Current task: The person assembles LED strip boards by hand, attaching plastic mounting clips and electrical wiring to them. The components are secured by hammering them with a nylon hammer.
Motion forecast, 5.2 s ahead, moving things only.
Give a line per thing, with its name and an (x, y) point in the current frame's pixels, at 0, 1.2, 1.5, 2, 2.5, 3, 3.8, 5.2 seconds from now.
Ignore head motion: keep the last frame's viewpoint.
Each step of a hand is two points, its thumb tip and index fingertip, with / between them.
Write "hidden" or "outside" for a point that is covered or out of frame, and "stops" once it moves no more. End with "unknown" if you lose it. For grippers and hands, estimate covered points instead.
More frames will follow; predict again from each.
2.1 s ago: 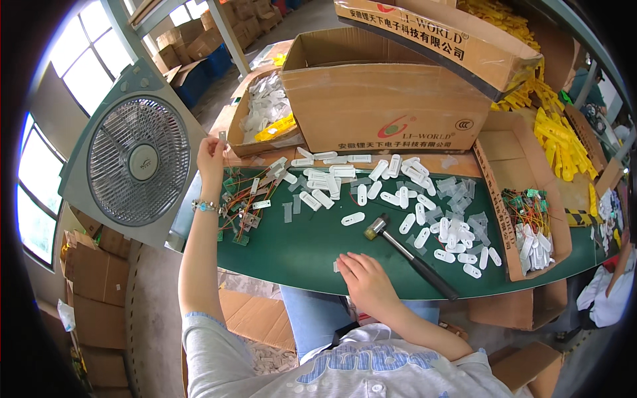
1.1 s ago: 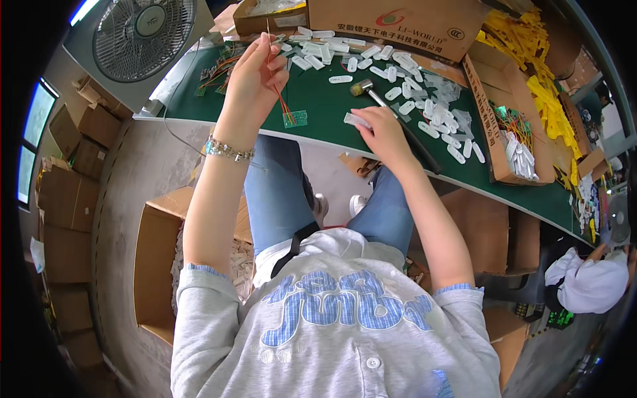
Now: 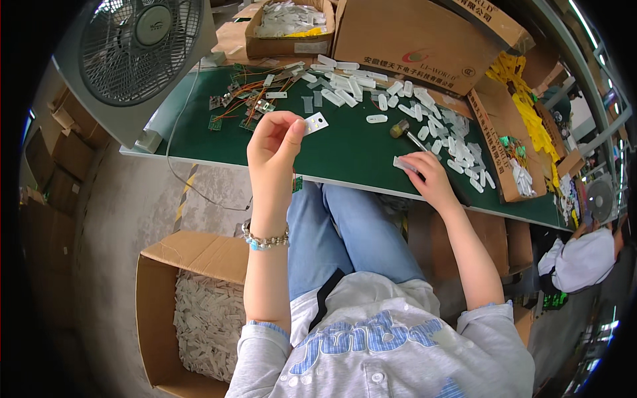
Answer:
LED strip wired to green circuit board: (298, 182) (323, 169) (320, 170) (321, 169) (319, 174) (315, 178) (371, 174) (352, 146)
white plastic housing: (404, 164) (395, 177) (391, 175) (389, 175) (382, 175) stops
left hand: (300, 122)/(301, 123) (386, 176)/(383, 171) (382, 180)/(383, 173) (371, 177)/(374, 170) (369, 184)/(372, 180) (363, 190)/(368, 184) (365, 187)/(369, 176) (363, 182)/(363, 176)
right hand: (407, 170)/(401, 158) (399, 187)/(397, 160) (397, 188)/(395, 175) (398, 188)/(392, 177) (395, 191)/(388, 176) (396, 193)/(386, 178) (396, 191)/(386, 178) (388, 192)/(380, 178)

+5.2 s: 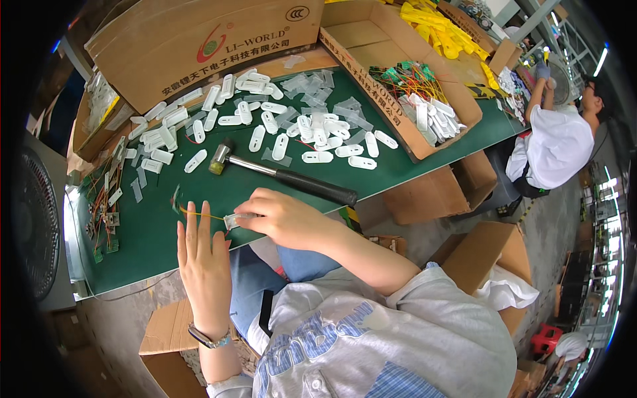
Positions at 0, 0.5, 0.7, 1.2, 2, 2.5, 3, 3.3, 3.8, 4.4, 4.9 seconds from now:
white plastic housing: (237, 220) (251, 212) (249, 212) (250, 213) (252, 216) (255, 212) (261, 207) (263, 206) (261, 207) (261, 209) (255, 212)
translucent plastic cover: hidden hidden hidden hidden hidden hidden hidden (329, 91) (273, 195) (288, 206) (258, 212)
left hand: (220, 240)/(215, 236) (235, 230)/(234, 223) (238, 224)/(229, 218) (244, 228)/(229, 214) (247, 230)/(240, 212) (249, 222)/(244, 212) (251, 221)/(246, 210) (251, 220)/(246, 209) (253, 225)/(246, 210) (254, 227)/(245, 209) (256, 228)/(237, 193)
right hand: (255, 229)/(235, 223) (273, 220)/(256, 213) (271, 222)/(255, 215) (270, 222)/(256, 215) (269, 226)/(255, 217) (264, 204)/(257, 196) (332, 88)/(325, 83) (334, 89)/(330, 83) (283, 191)/(276, 187) (294, 210)/(288, 198) (264, 219)/(257, 204)

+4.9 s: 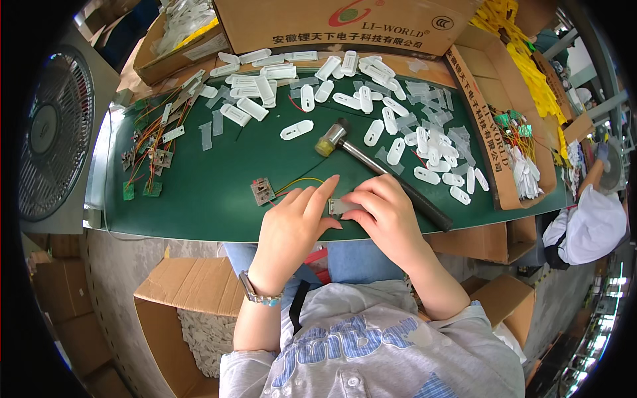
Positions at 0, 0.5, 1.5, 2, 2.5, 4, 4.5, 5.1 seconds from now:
LED strip wired to green circuit board: (265, 191) (265, 192) (267, 189) (266, 190) (268, 191) (433, 79) (515, 127) (515, 127)
white plastic housing: (341, 207) (339, 209) (350, 204) (350, 203) (351, 205) (465, 96) (524, 142) (524, 142)
translucent plastic cover: (344, 207) (340, 209) (352, 204) (352, 203) (353, 205) (465, 96) (524, 142) (524, 142)
nylon hammer with black handle: (379, 170) (379, 170) (381, 175) (437, 203) (428, 209) (391, 166) stops
left hand: (336, 223)/(332, 181) (336, 224)/(329, 193) (336, 221)/(330, 203) (335, 220)/(330, 203) (338, 222)/(329, 200) (308, 191)/(297, 167) (269, 115)/(269, 104) (273, 109)/(256, 77)
right hand: (347, 216)/(348, 199) (340, 216)/(344, 204) (411, 218)/(415, 204) (454, 259)/(459, 234) (447, 260)/(450, 233) (479, 114)/(483, 95) (506, 168)/(514, 157) (517, 180)/(522, 167)

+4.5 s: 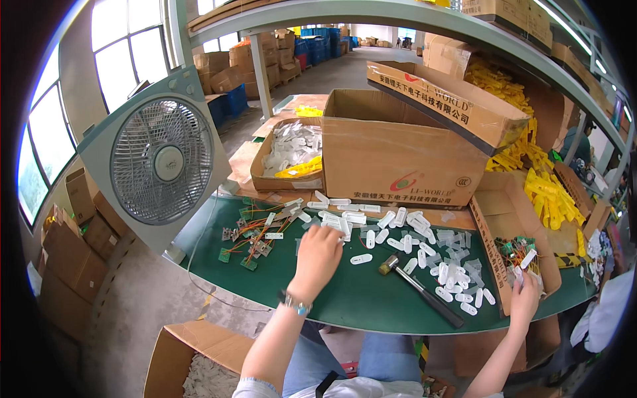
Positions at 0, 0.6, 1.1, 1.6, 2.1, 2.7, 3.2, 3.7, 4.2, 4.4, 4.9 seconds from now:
white plastic housing: hidden (338, 227) (368, 300) (367, 302) (366, 303) (379, 311) (373, 313) stops
LED strip wired to green circuit board: (249, 263) (249, 263) (249, 263) (266, 225) (226, 212) (311, 291) (308, 301) (307, 302) stops
left hand: (345, 245)/(347, 238) (347, 241)/(340, 216) (346, 296)/(337, 278) (271, 223)/(264, 221) (196, 183)/(199, 183) (363, 311)/(362, 307) (352, 315)/(357, 312) (347, 316)/(354, 311) (349, 325)/(358, 317) (349, 327)/(356, 318) (352, 318)/(355, 308)
right hand: (519, 285)/(526, 274) (521, 291)/(525, 280) (373, 320)/(371, 303) (374, 312)/(371, 304) (376, 314)/(371, 304) (384, 317)/(386, 300) (383, 323)/(380, 315) (380, 327)/(375, 316) (377, 328)/(376, 316) stops

